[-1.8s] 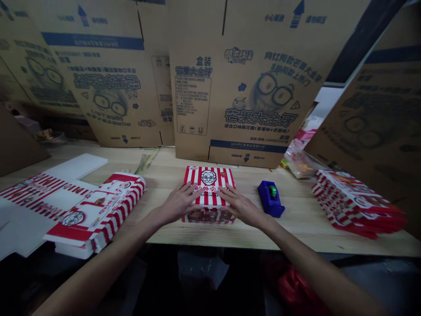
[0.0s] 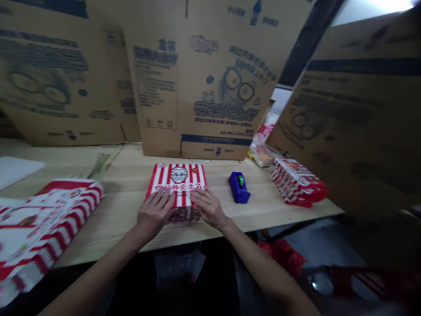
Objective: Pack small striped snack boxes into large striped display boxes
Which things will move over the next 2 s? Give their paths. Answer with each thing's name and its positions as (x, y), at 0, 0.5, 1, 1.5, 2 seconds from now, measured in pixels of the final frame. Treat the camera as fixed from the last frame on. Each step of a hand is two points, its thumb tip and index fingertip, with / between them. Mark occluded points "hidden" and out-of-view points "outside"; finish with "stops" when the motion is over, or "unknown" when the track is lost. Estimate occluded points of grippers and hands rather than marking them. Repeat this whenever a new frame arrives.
strip of clear tape: hidden hidden (248, 191) (247, 202) (176, 190)
left hand: (173, 208)/(175, 196) (175, 199)/(180, 187) stops
right hand: (194, 208)/(187, 200) (247, 186)/(247, 193) (247, 188)/(247, 193) (247, 200)/(246, 205) (179, 198)/(182, 198)

